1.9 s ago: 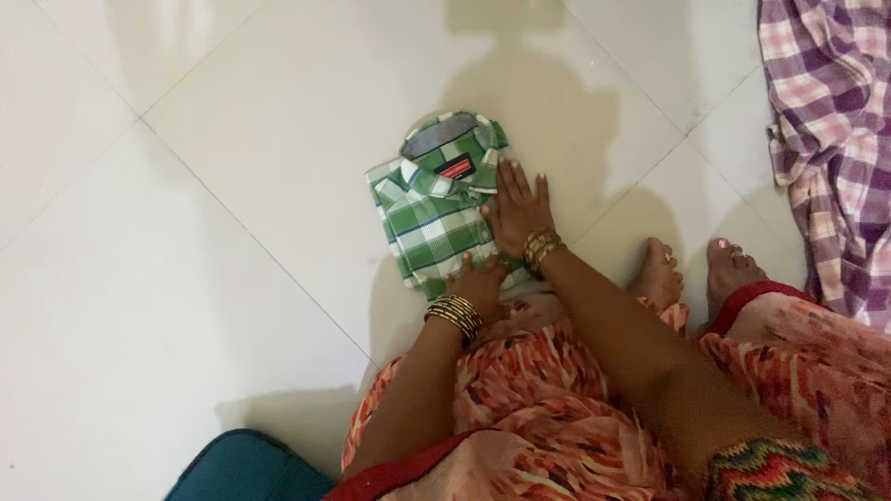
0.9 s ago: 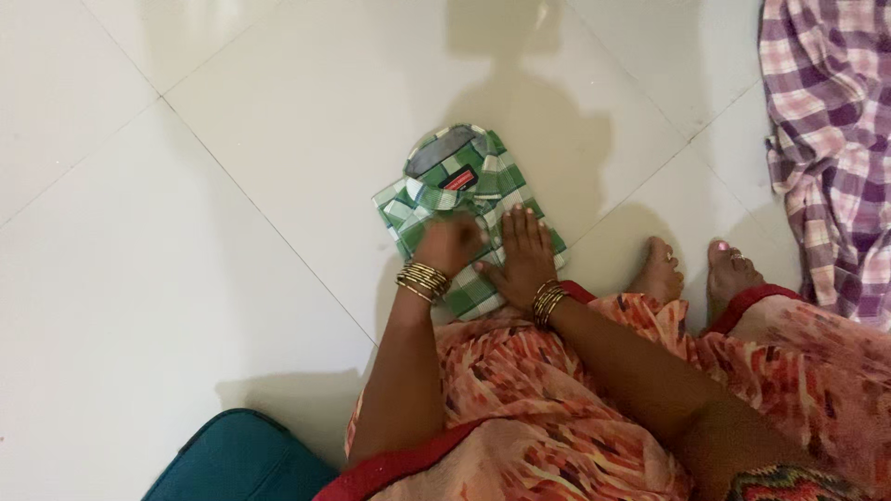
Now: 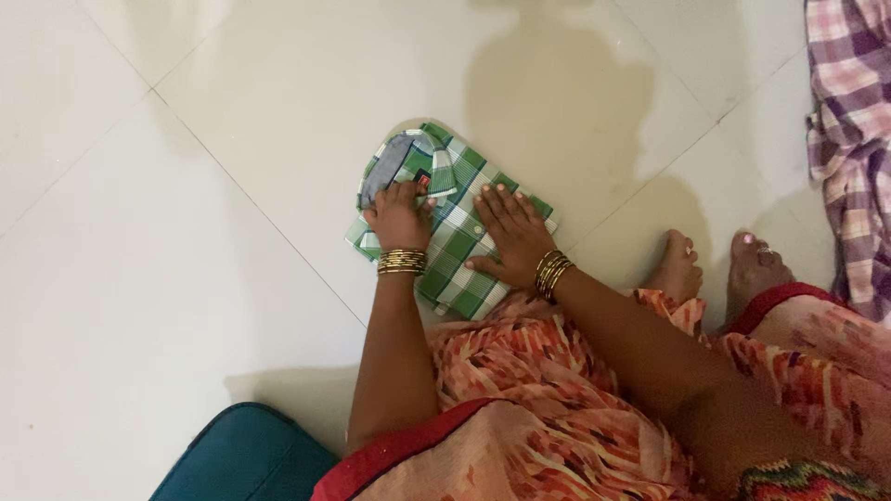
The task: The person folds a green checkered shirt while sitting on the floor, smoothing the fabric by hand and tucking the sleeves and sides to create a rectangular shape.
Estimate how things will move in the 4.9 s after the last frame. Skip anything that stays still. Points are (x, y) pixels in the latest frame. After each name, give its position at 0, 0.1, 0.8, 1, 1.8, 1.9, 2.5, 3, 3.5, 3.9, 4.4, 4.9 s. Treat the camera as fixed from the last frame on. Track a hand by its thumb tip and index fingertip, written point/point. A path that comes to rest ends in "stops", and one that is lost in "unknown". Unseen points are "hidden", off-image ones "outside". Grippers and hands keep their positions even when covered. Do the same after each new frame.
green checkered shirt: (452, 223) (454, 224) (451, 215) (453, 213) (454, 217) (455, 219) (463, 210) (492, 190) (488, 192) (484, 200) (450, 217) (457, 214)
left hand: (432, 202)/(421, 192) (434, 204)/(421, 193) (443, 223)/(433, 208) (456, 230)/(433, 197) (469, 250)/(447, 198) (469, 254)/(449, 201) (396, 189)/(374, 188) (389, 163)/(384, 166) (401, 178)/(393, 179) (387, 178)/(384, 178) (430, 234)/(421, 239) (486, 270)/(436, 222)
right hand: (468, 263)/(480, 196) (468, 264)/(481, 197) (464, 255)/(486, 192) (463, 253)/(487, 191) (464, 262)/(482, 212) (463, 272)/(477, 222) (519, 160)/(528, 141) (546, 137)/(547, 130) (546, 135)/(547, 127) (543, 140)/(550, 133) (525, 205)/(531, 194) (500, 263)/(502, 232)

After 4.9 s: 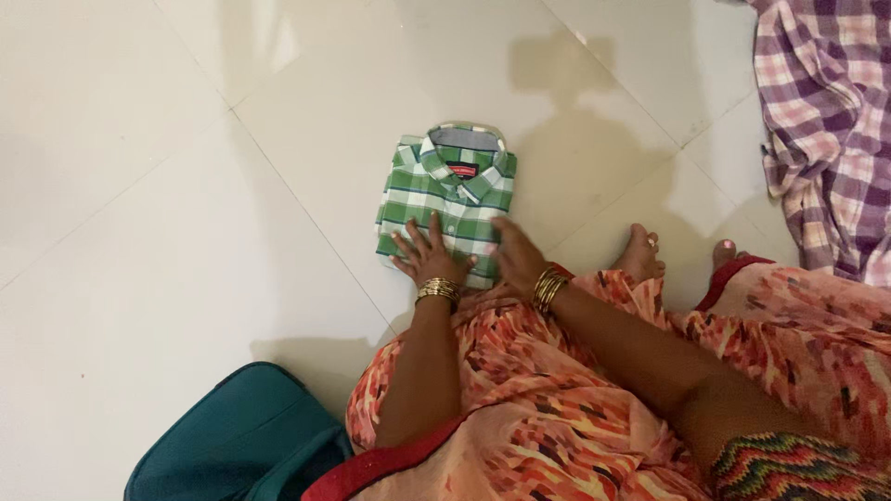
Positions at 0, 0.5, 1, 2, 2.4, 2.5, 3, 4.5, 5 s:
green checkered shirt: (448, 207) (445, 212) (444, 208) (454, 180) (454, 170) (455, 165) (450, 161) (440, 177) (443, 178)
left hand: (475, 260)/(430, 214) (479, 273)/(427, 211) (427, 236)/(397, 207) (410, 202)/(380, 187) (408, 200)/(388, 198) (407, 198)/(389, 201) (396, 189)/(380, 193) (451, 198)/(398, 164) (450, 220)/(395, 181)
right hand: (487, 251)/(490, 226) (505, 215)/(501, 183) (518, 177)/(517, 168) (403, 140)/(404, 122) (403, 112)/(406, 101) (403, 105)/(407, 97) (414, 91)/(419, 88) (407, 95)/(410, 88) (386, 188)/(392, 142)

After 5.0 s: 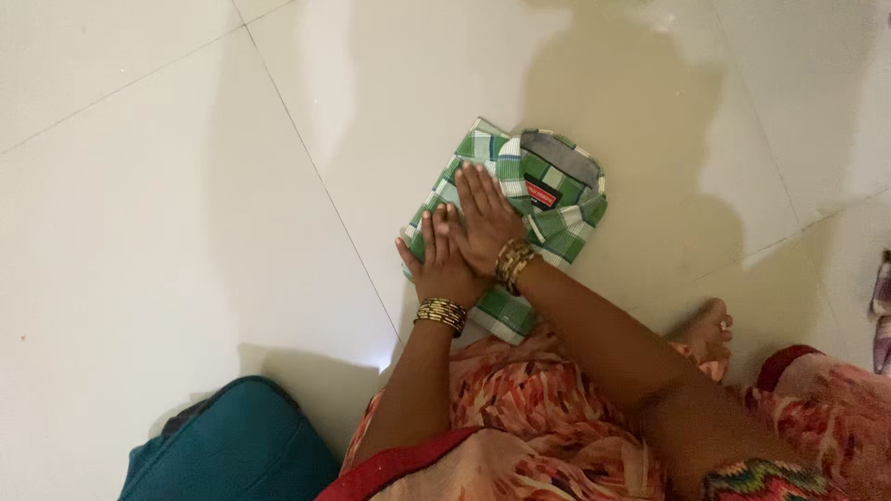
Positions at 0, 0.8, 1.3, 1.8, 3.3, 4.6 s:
green checkered shirt: (504, 230) (505, 237) (491, 221) (508, 218) (491, 208) (492, 213)
left hand: (496, 272)/(450, 214) (501, 301)/(451, 213) (514, 292)/(455, 222) (525, 324)/(527, 255) (527, 335)/(525, 266) (524, 334)/(516, 277)
right hand: (441, 225)/(461, 174) (498, 326)/(497, 272) (533, 223)/(540, 192) (527, 215)/(539, 190) (504, 218)/(541, 171) (402, 231)/(405, 183)

